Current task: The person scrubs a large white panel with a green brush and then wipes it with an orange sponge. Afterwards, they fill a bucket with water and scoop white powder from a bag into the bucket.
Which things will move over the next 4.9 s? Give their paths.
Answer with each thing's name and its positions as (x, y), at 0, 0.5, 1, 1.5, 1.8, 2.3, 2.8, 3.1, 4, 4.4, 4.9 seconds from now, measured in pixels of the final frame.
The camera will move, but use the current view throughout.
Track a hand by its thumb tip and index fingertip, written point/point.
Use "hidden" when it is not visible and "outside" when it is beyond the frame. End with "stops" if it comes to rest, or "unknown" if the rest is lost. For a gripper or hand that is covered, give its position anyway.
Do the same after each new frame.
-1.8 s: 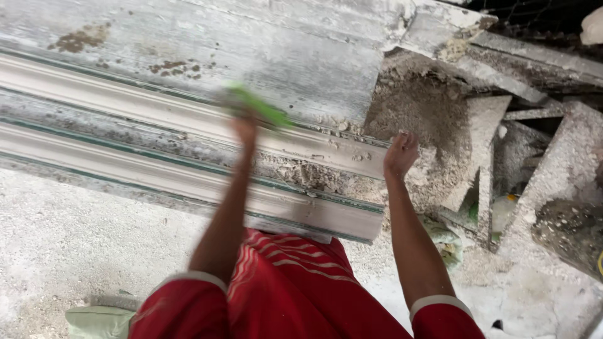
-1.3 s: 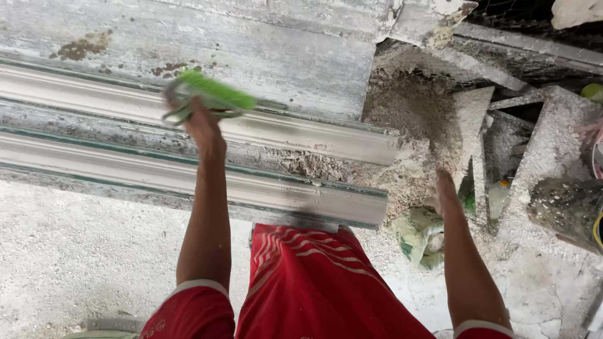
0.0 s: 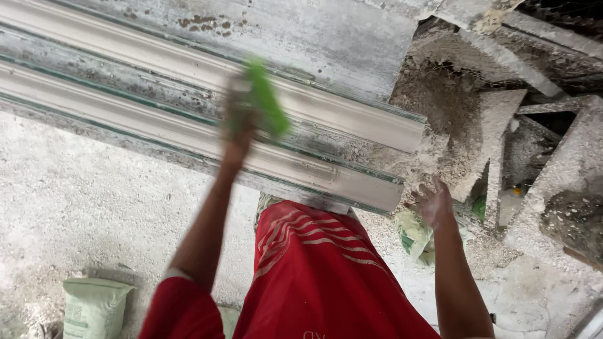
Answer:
green hand brush: (259, 97) (400, 206) (349, 184) (186, 109) (410, 194) (213, 191) (257, 127) (384, 166) (261, 50) (428, 178) (208, 243)
long white plaster cornice in mold: (193, 138) (193, 138) (193, 138) (193, 138) (193, 138) (184, 161) (183, 157) (188, 161) outside stops
left hand: (250, 117)/(240, 97) (387, 205)/(392, 172) (362, 181)/(356, 150) (184, 95)/(151, 69) (404, 174)/(402, 141) (206, 196)/(169, 169) (272, 118)/(242, 92) (375, 157)/(369, 125) (288, 24)/outside (417, 169)/(413, 137) (196, 244)/(190, 232)
right hand: (438, 177)/(429, 177) (438, 183)/(427, 182) (437, 204)/(418, 198) (444, 192)/(434, 191) (428, 171)/(411, 171) (388, 193)/(382, 193) (391, 194)/(384, 192) (396, 194)/(391, 191) (438, 195)/(441, 185) (454, 158)/(430, 150) (276, 189)/(278, 195)

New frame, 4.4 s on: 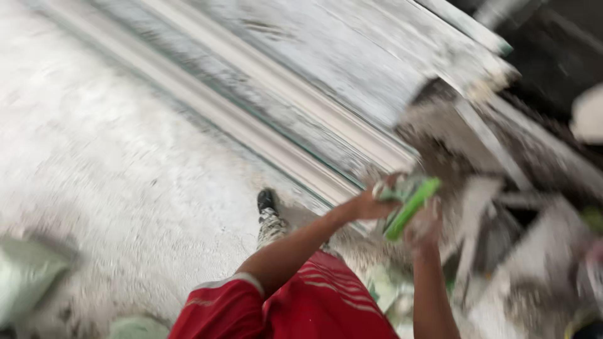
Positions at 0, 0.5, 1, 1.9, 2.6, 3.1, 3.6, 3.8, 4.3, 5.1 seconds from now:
green hand brush: (410, 205) (192, 212) (127, 180) outside outside outside outside outside hidden hidden
left hand: (402, 193)/(405, 169) (181, 207)/(180, 196) (121, 187)/(124, 174) outside outside outside outside outside outside outside
right hand: (435, 199)/(416, 186) (276, 176)/(275, 184) (202, 172)/(199, 173) (40, 77)/(47, 80) outside outside outside outside outside outside

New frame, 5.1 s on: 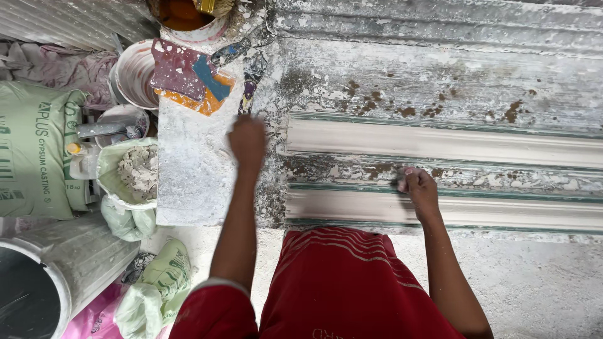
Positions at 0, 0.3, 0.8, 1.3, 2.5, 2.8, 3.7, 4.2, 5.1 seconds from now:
long white plaster cornice in mold: (443, 146) (443, 146) (499, 154) (488, 157) (439, 125) (428, 122) (429, 118) (421, 119) (446, 119)
purple-handled putty knife: (248, 94) (248, 94) (248, 94) (248, 94) (248, 94) (248, 94) (244, 74) (278, 142) (237, 82)
left hand: (255, 113)/(249, 119) (252, 143)/(244, 143) (298, 135)/(284, 145) (287, 135)/(274, 146) (285, 113)/(282, 103) (198, 128)/(173, 118) (248, 91)/(230, 77) (283, 167)/(279, 150) (237, 90)/(232, 77)
right hand: (408, 169)/(403, 171) (423, 168)/(418, 171) (444, 165)/(445, 163) (464, 157)/(444, 169) (480, 111)/(483, 118) (477, 107)/(484, 115) (481, 102)/(478, 108) (486, 106)/(484, 110) (483, 91)/(489, 106)

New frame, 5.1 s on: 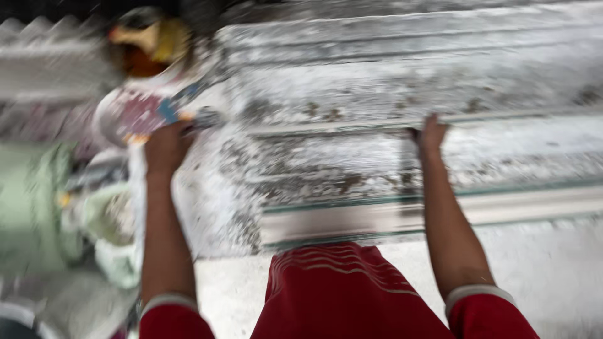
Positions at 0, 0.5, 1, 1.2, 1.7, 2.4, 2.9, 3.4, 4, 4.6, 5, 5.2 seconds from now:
long white plaster cornice in mold: (419, 123) (550, 115) (577, 127) (558, 137) outside outside outside (596, 3) (530, 3) (465, 60) stops
long white plaster cornice in mold: (419, 215) (419, 215) (419, 215) (419, 215) (419, 215) (419, 215) (419, 215) (419, 215) (419, 215) (448, 205) (423, 204) (440, 205)
purple-handled putty knife: (200, 122) (188, 117) stops
left hand: (203, 129)/(196, 118) (341, 130)/(348, 97) (362, 158)/(378, 143) (357, 166)/(371, 151) (333, 189)/(350, 172) (325, 181)/(334, 167) (331, 146)/(341, 139) (338, 98)/(339, 88) (344, 82)/(343, 71) (262, 207)/(246, 200) (249, 216)/(244, 222) (250, 211)/(245, 224)
right hand: (436, 96)/(449, 108) (433, 112)/(448, 119) (477, 173)/(468, 162) outside/(580, 154) outside/(594, 160) (598, 142)/(601, 156) outside outside (593, 57)/outside (493, 164)/(484, 174) (468, 202)/(495, 196) (468, 213)/(490, 213)

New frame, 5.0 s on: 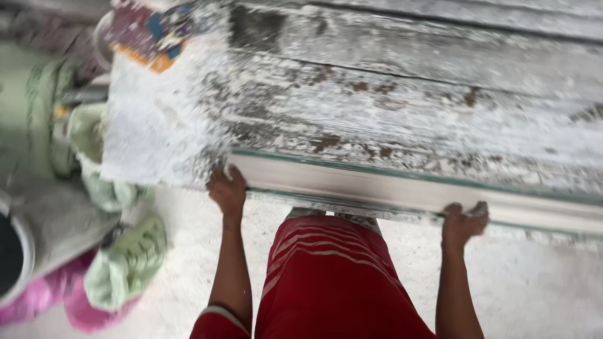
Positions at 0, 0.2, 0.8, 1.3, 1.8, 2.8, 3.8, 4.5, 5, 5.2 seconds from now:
long white plaster cornice in mold: (410, 192) (424, 196) (474, 198) (439, 184) (447, 195) (459, 87) (424, 49) stops
flat orange scraper: (155, 61) (155, 61) (155, 61) (155, 61) (155, 61) (155, 61) (155, 61) (155, 61) (148, 55) (135, 52)
left hand: (229, 163)/(224, 169) (231, 158)/(225, 171) (247, 151)/(217, 146) (415, 197)/(439, 175) (386, 191)/(401, 175) (408, 65)/(408, 56) (464, 53)/(463, 17) (131, 55)/(112, 57) (111, 25)/(104, 28) (101, 26)/(88, 29)
right hand: (458, 201)/(487, 200) (454, 211)/(478, 217) (471, 194)/(460, 210) (476, 189)/(463, 191) outside outside (510, 88)/(506, 74) (342, 132)/(340, 145) (281, 159)/(280, 156) (284, 150)/(283, 145)

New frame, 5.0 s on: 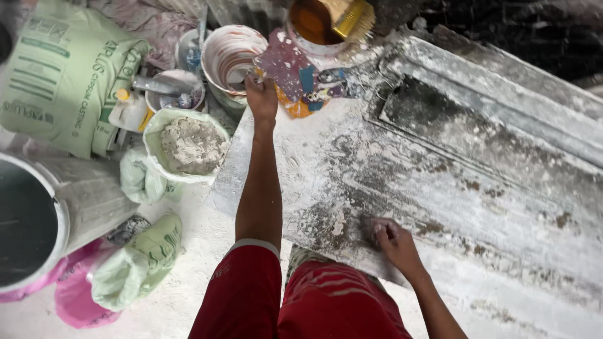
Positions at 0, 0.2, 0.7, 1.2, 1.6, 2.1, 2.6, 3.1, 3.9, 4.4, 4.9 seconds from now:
flat orange scraper: (287, 102) (280, 98) (225, 181) (289, 177) (305, 227) (302, 215) (278, 193) (277, 150) (356, 193) (376, 164) (422, 201)
left hand: (266, 67)/(253, 64) (258, 67)/(242, 64) (206, 160)/(202, 157) (274, 193)/(277, 182) (292, 241)/(300, 241) (301, 234)/(307, 233) (273, 199)/(282, 181) (282, 139)/(288, 121) (361, 177)/(363, 155) (386, 152)/(392, 134) (434, 193)/(440, 171)
right hand: (378, 228)/(373, 222) (389, 223)/(384, 216) (411, 260)/(407, 253) (389, 277)/(390, 270) (371, 286)/(382, 282) (368, 312)/(376, 310) (381, 296)/(384, 291) (404, 247)/(416, 240) (402, 244)/(423, 240) (399, 243)/(419, 240) (400, 248)/(422, 245)

